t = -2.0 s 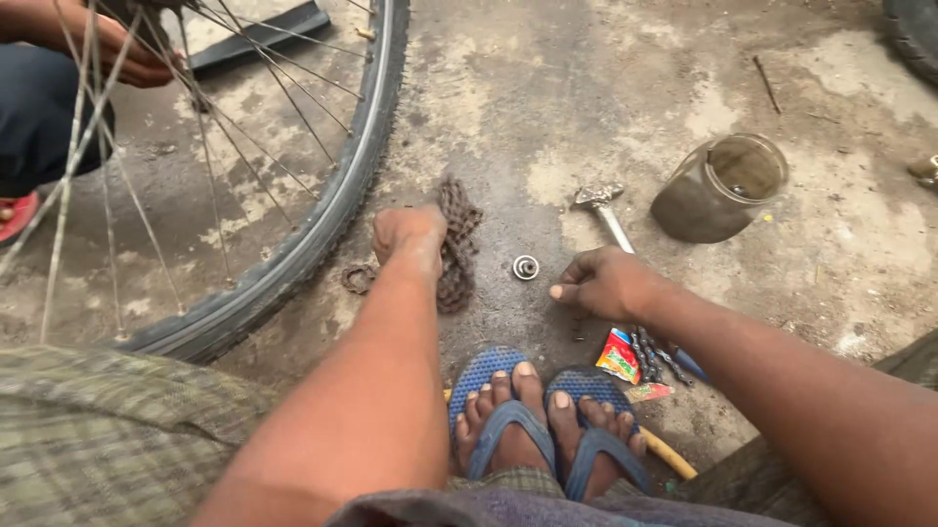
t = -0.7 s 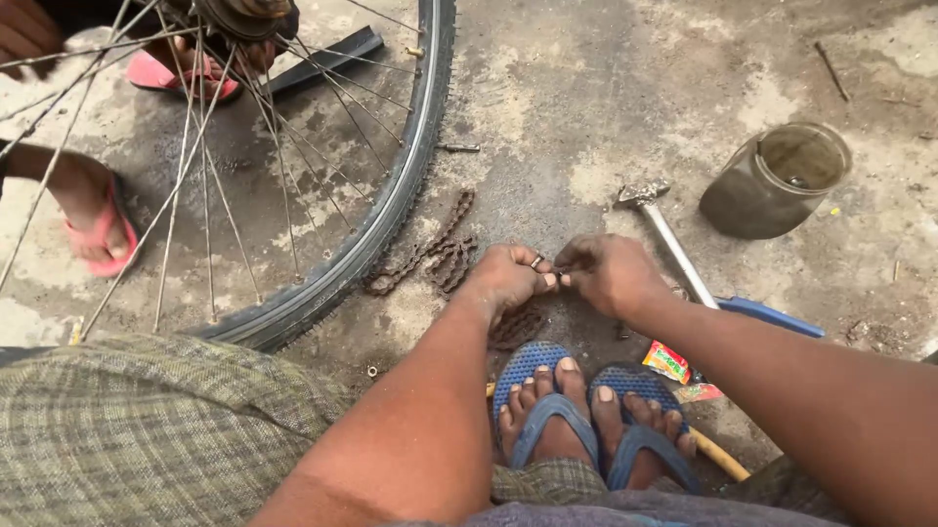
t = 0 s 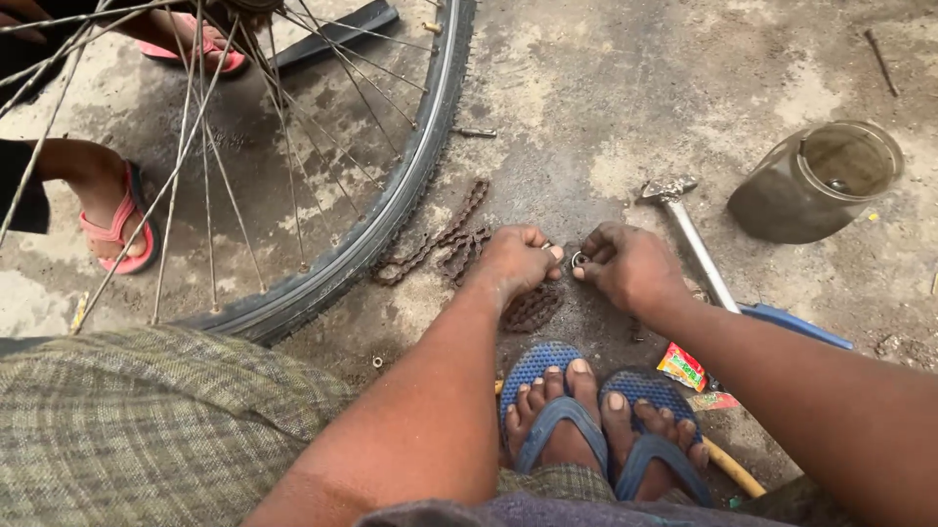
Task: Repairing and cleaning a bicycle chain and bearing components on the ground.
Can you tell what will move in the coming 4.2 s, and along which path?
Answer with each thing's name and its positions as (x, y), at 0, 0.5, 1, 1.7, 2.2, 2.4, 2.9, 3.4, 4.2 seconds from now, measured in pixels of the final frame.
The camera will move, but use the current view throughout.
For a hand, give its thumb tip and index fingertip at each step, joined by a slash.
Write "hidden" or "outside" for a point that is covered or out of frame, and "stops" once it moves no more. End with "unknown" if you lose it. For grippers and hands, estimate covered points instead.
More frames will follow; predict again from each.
hammer with silver handle: (692, 242) (668, 223) (612, 245) (646, 167) (626, 221) (620, 249) (586, 218) (621, 238) (654, 183)
left hand: (558, 254)/(555, 263) (559, 261)/(547, 273) (552, 264)/(548, 280) (551, 264)/(547, 260) (568, 250)/(546, 248) (572, 248)/(548, 243) (560, 249)/(539, 239) (554, 254)/(546, 250) (555, 250)/(541, 250)
right hand: (579, 276)/(591, 253) (667, 258)/(696, 237) (633, 263)/(649, 289) (651, 217)/(664, 260) (638, 255)/(654, 287) (606, 287)/(642, 297) (575, 274)/(591, 257) (617, 258)/(637, 275) (660, 240)/(671, 255)

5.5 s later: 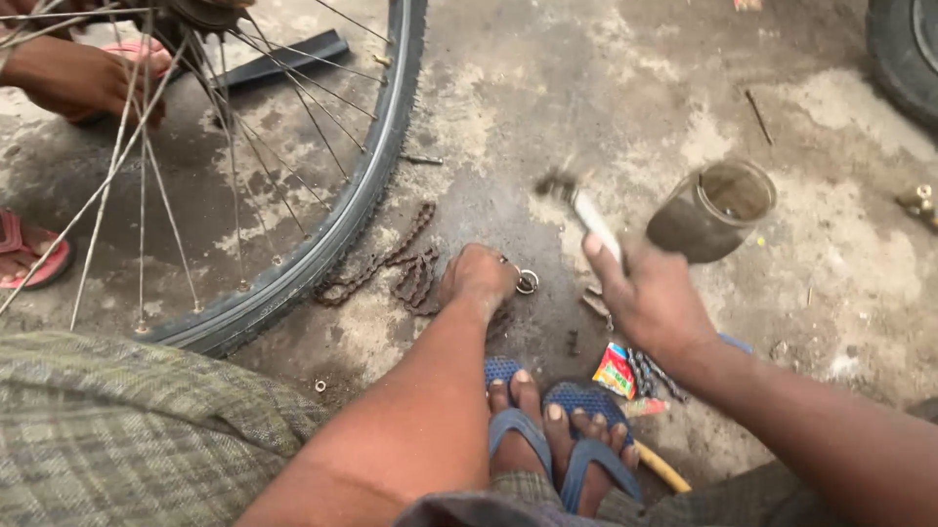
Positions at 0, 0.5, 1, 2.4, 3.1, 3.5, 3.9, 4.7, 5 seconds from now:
hammer with silver handle: (589, 217) (592, 275) (581, 272) (612, 224) (612, 224) (612, 224) (612, 224) (618, 268) (634, 261)
thin metal punch: hidden hidden hidden hidden (514, 241) (514, 240) (520, 254) (534, 261) (540, 263)
left hand: (512, 279)/(505, 282) (514, 281)/(507, 271) (520, 280)/(506, 266) (502, 251)/(499, 258) (525, 256)/(524, 252) (523, 258)/(525, 259) (525, 269)/(528, 258) (524, 267)/(538, 256) (523, 271)/(535, 268)
right hand: (589, 265)/(613, 295) (598, 286)/(615, 298) (581, 298)/(608, 321) (540, 291)/(544, 278) (541, 290)/(547, 286) (535, 288)/(539, 286) (559, 277)/(561, 267) (615, 289)/(650, 308) (626, 291)/(647, 293)

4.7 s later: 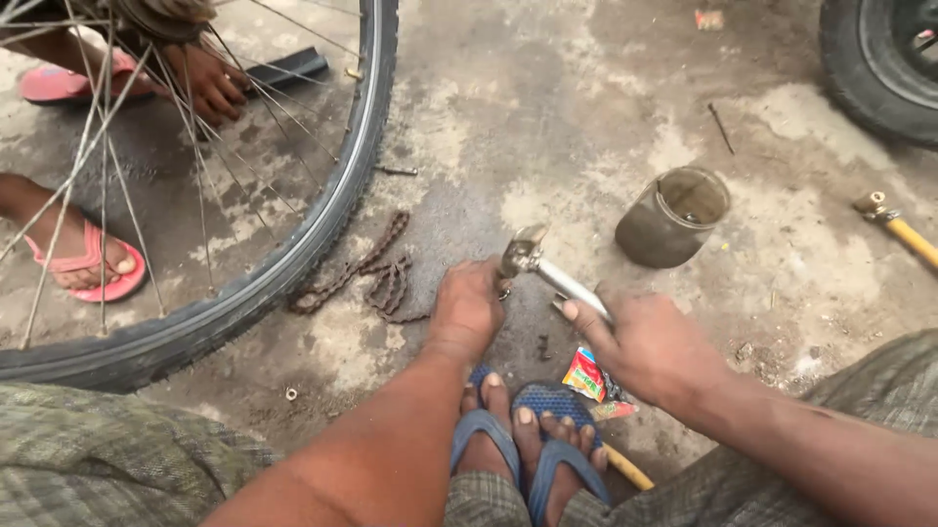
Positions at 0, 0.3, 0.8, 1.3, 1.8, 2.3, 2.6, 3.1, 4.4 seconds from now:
hammer with silver handle: (560, 278) (569, 271) (591, 255) (561, 249) (514, 212) (514, 212) (514, 212) (514, 212) (568, 179)
thin metal punch: (503, 272) (508, 274) (512, 274) (484, 251) (472, 255) (447, 221) (453, 226) (451, 226) (467, 230)
left hand: (492, 279)/(506, 267) (492, 282)/(504, 279) (490, 287)/(512, 261) (491, 272)/(494, 263) (487, 275)/(485, 271) (461, 239)/(464, 236) (464, 247)/(468, 244) (465, 245)/(467, 243) (465, 248)/(477, 248)
right hand: (573, 298)/(611, 316) (581, 300)/(605, 301) (584, 298)/(600, 286) (560, 284)/(586, 273) (498, 303)/(502, 280) (478, 266)/(481, 254) (475, 268)/(479, 255) (477, 270)/(480, 255) (574, 219)/(583, 260)

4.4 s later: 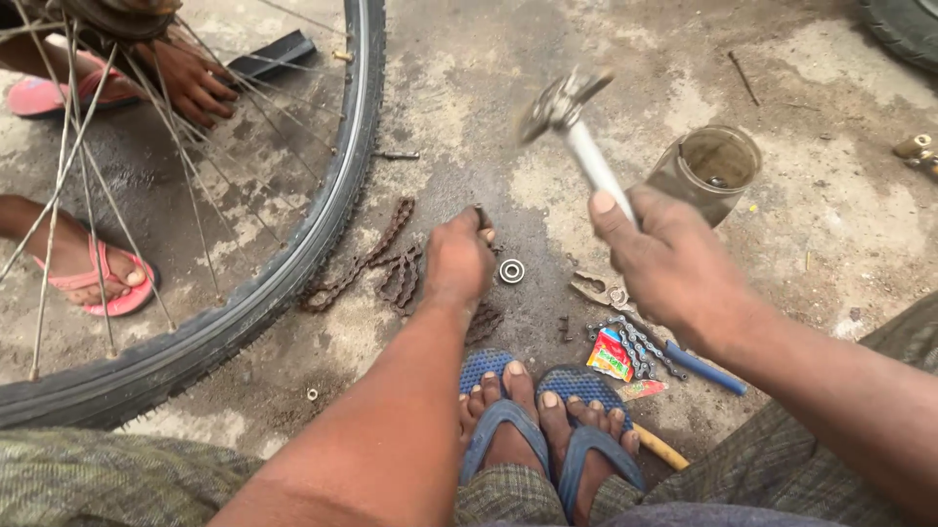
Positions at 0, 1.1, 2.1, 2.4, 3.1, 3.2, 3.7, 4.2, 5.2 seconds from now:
hammer with silver handle: (586, 154) (582, 163) (512, 188) (506, 188) (562, 202) (556, 230) (572, 172) (585, 163) (575, 195)
thin metal punch: (479, 214) (483, 211) (476, 218) (473, 219) (501, 223) (504, 232) (503, 226) (494, 221) (485, 212)
right hand: (595, 198)/(608, 241) (593, 198)/(594, 241) (505, 253)/(514, 244) (504, 254)/(512, 246) (572, 238)/(599, 260) (574, 250)/(604, 267) (580, 214)/(604, 229) (589, 204)/(608, 241) (585, 226)/(608, 261)

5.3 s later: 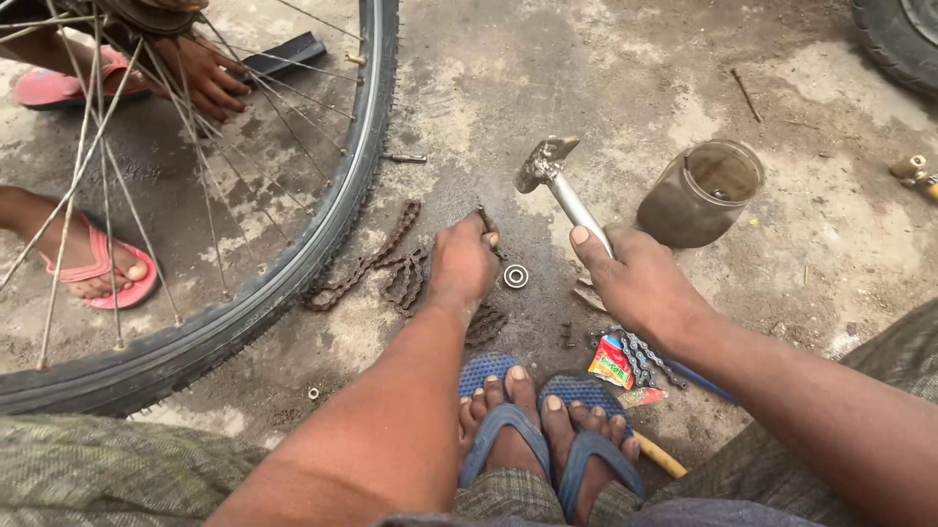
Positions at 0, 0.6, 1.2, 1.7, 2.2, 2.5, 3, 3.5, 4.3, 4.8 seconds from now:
rusty bicycle chain: (405, 277) (403, 269) (399, 273) (401, 285) (418, 278) (395, 254) (500, 272) (441, 256) (484, 299) (491, 300)
hammer with silver handle: (569, 201) (598, 127) (551, 222) (541, 248) (575, 230) (608, 310) stops
blue-handled pliers: (652, 343) (652, 343) (652, 343) (652, 343) (652, 343) (652, 343) (652, 343) (675, 362) (638, 314) (616, 326)
thin metal punch: (484, 217) (506, 220) hidden hidden (521, 262) (541, 237) (590, 219) (560, 276) (517, 362) (517, 362)
left hand: (485, 244)/(498, 239) (488, 245)/(500, 223) (483, 247)/(495, 229) (487, 244)/(498, 238) (508, 254)/(497, 247) (517, 217)/(509, 207) (547, 194)/(543, 193) (450, 104)/(435, 117) (535, 173)/(516, 135) (457, 128)/(465, 125)
right hand: (578, 232)/(598, 269) (584, 223)/(608, 239) (565, 260)/(590, 272) (564, 271)/(589, 273) (567, 225)/(589, 234) (540, 273)/(540, 289) (612, 210)/(611, 208) (599, 284)/(630, 298) (647, 300)/(669, 325) (649, 336)/(620, 331)

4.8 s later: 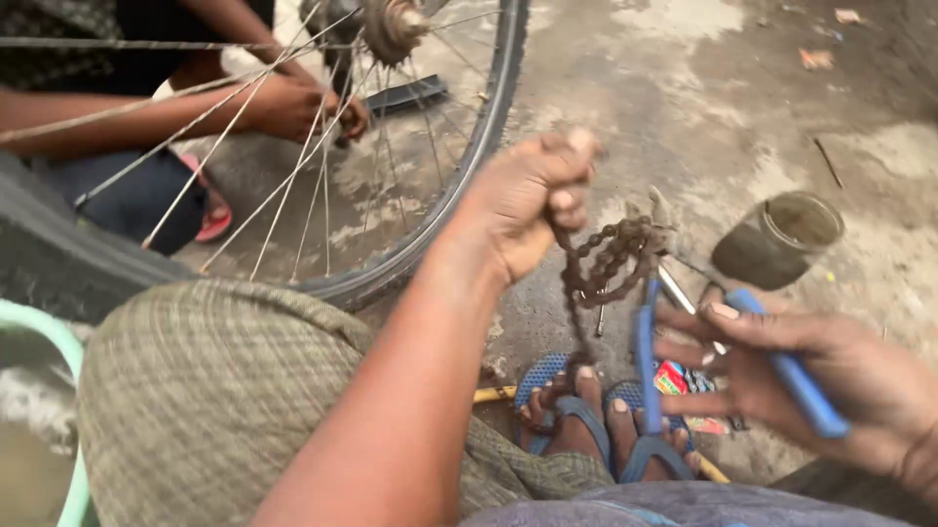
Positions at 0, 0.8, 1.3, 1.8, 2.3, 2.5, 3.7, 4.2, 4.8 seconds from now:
rusty bicycle chain: (594, 271) (595, 287) (582, 289) (586, 287) (573, 289) (587, 298) (586, 293) (589, 252) (633, 187)
blue-handled pliers: (696, 300) (682, 262) (683, 263) (690, 275) (715, 277) (732, 301) (703, 294) stops
short silver-grey chain: (696, 381) (696, 381) (696, 381) (696, 381) (696, 381) (696, 381) (636, 314) (632, 253) (741, 302)
red snack wrapper: (670, 379) (670, 379) (670, 379) (670, 379) (670, 379) (670, 379) (677, 333) (687, 337) (687, 337)
left hand: (581, 139)/(584, 139) (572, 158)/(584, 172) (577, 180)/(590, 200) (584, 141)/(585, 198) (581, 130)/(589, 193) (594, 145)/(609, 195) (572, 191)/(585, 196) (531, 211)/(536, 212) (639, 200)/(624, 194)
right hand: (726, 306)/(698, 309) (684, 338)/(688, 320) (690, 336)/(701, 275) (691, 378)/(673, 316) (731, 328)/(681, 302) (712, 322)/(707, 322) (647, 266)/(663, 261) (645, 258)/(639, 263) (713, 168)/(713, 201)

